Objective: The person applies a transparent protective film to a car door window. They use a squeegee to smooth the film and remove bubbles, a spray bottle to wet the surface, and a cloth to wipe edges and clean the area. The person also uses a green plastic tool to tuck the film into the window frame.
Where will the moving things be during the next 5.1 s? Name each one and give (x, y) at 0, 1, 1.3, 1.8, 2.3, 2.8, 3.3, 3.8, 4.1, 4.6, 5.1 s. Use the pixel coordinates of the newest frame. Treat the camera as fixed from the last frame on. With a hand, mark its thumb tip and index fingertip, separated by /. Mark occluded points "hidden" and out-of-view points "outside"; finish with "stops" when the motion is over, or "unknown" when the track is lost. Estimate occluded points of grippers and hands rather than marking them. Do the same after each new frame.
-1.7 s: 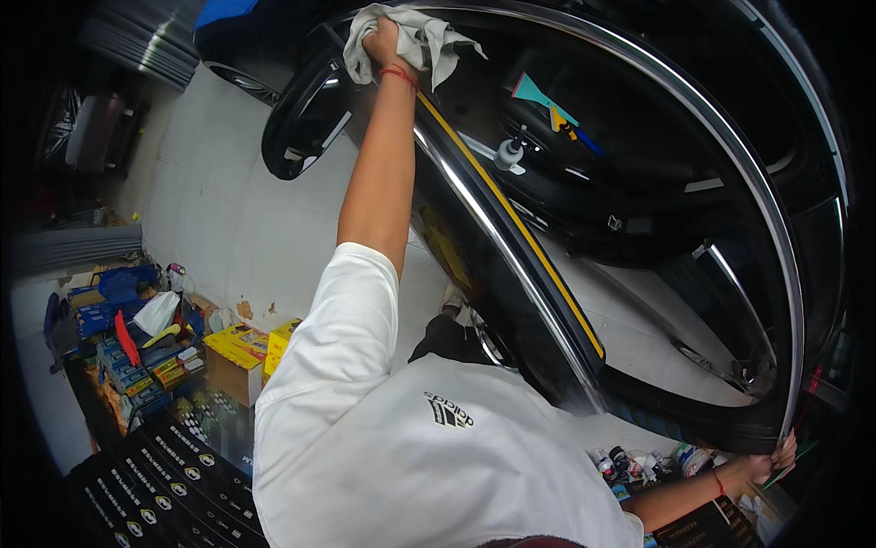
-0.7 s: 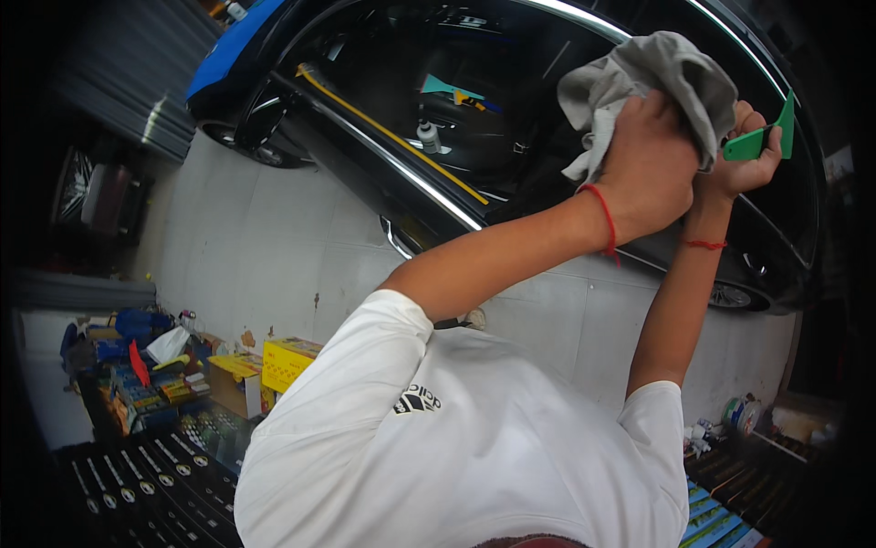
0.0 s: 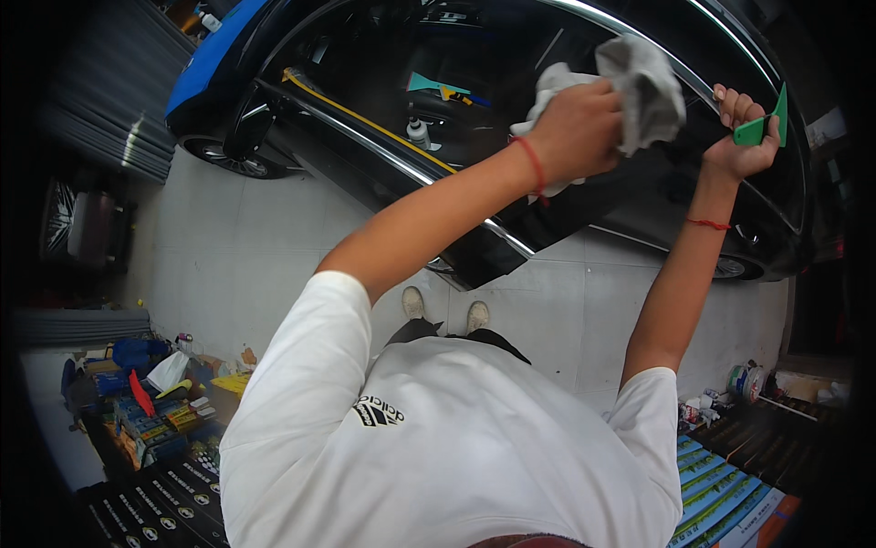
white-grey cloth: (632, 89) (322, 55) (300, 85) (308, 94) (316, 92) (354, 80) (605, 112) (363, 254) (278, 258) (205, 261) (181, 265)
green triangular plastic scraper: (766, 123) (820, 235) (817, 230) (813, 219) (811, 234) (802, 205) (765, 127) (790, 184) (400, 154) (225, 290) (157, 233)
black car door with chrome trim and yellow strip: (431, 164) (438, 185) (434, 184) (438, 184) (436, 181) (440, 180) (405, 152) (443, 149) stops
left hand: (609, 144)/(622, 124) (329, 57)/(325, 47) (295, 75)/(290, 71) (288, 67)/(283, 73) (298, 66)/(294, 69) (361, 29)/(362, 23) (677, 142)/(673, 130) (362, 225)/(373, 220) (253, 242)/(273, 239) (192, 270)/(212, 269) (161, 263)/(178, 263)
right hand: (773, 122)/(750, 136) (822, 225)/(813, 242) (829, 226)/(821, 243) (814, 208)/(805, 222) (806, 205)/(797, 205) (802, 188)/(794, 208) (765, 119)/(752, 139) (806, 165)/(794, 132) (389, 191)/(388, 182) (222, 304)/(238, 309) (161, 247)/(168, 237)

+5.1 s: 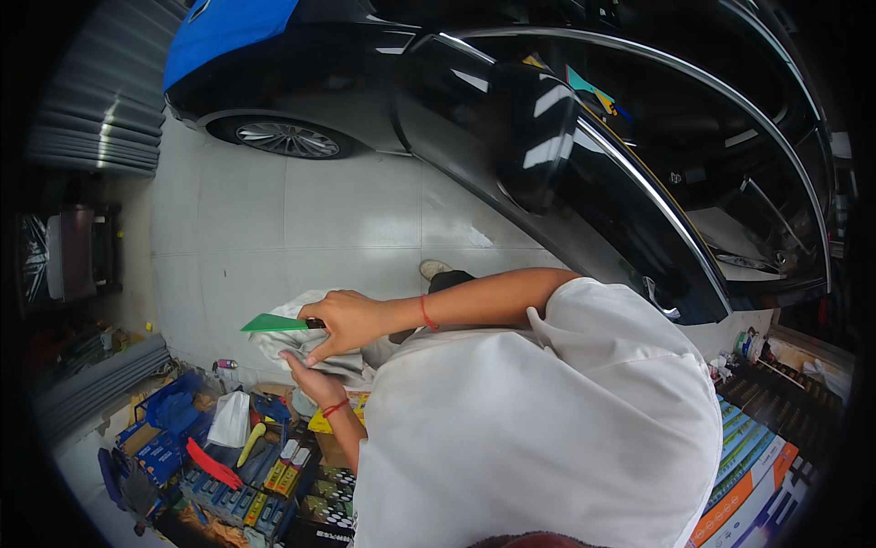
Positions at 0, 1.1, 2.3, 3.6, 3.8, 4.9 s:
white-grey cloth: (312, 342) (147, 196) (134, 67) outside outside outside
green triangular plastic scraper: (281, 323) (148, 134) (125, 56) outside outside outside
left hand: (278, 354)/(296, 337) (135, 222)/(147, 223) (124, 66)/(130, 68) outside outside unknown
right hand: (311, 353)/(305, 324) (144, 150)/(150, 154) (120, 63)/(122, 65) outside outside outside

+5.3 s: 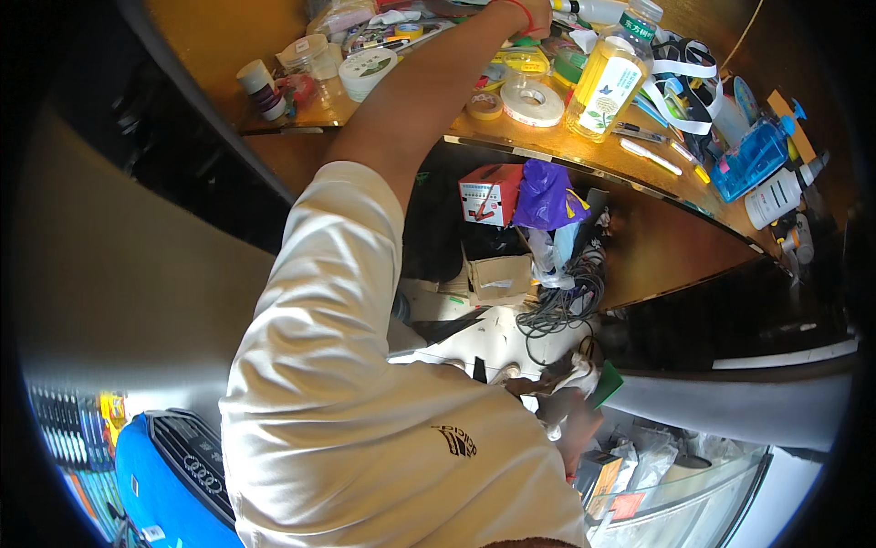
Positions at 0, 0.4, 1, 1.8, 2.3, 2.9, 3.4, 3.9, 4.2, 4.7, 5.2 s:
white-grey cloth: (564, 395) (518, 415) (523, 430) (516, 424) (481, 443) outside outside outside outside hidden hidden
green triangular plastic scraper: (604, 385) (561, 427) (555, 445) (552, 438) (488, 468) outside outside outside outside hidden hidden
green tape roll: (568, 67) (568, 67) (562, 52) (531, 16) (568, 149) outside outside outside hidden hidden hidden
left hand: (524, 33)/(527, 31) (529, 55)/(548, 56) (548, 57)/(563, 46) outside (512, 105)/(550, 59) outside outside outside outside unknown
right hand: (578, 392)/(580, 410) (535, 426)/(531, 444) (532, 444)/(528, 456) (528, 436)/(523, 452) (480, 464)/(478, 462) outside outside outside outside unknown

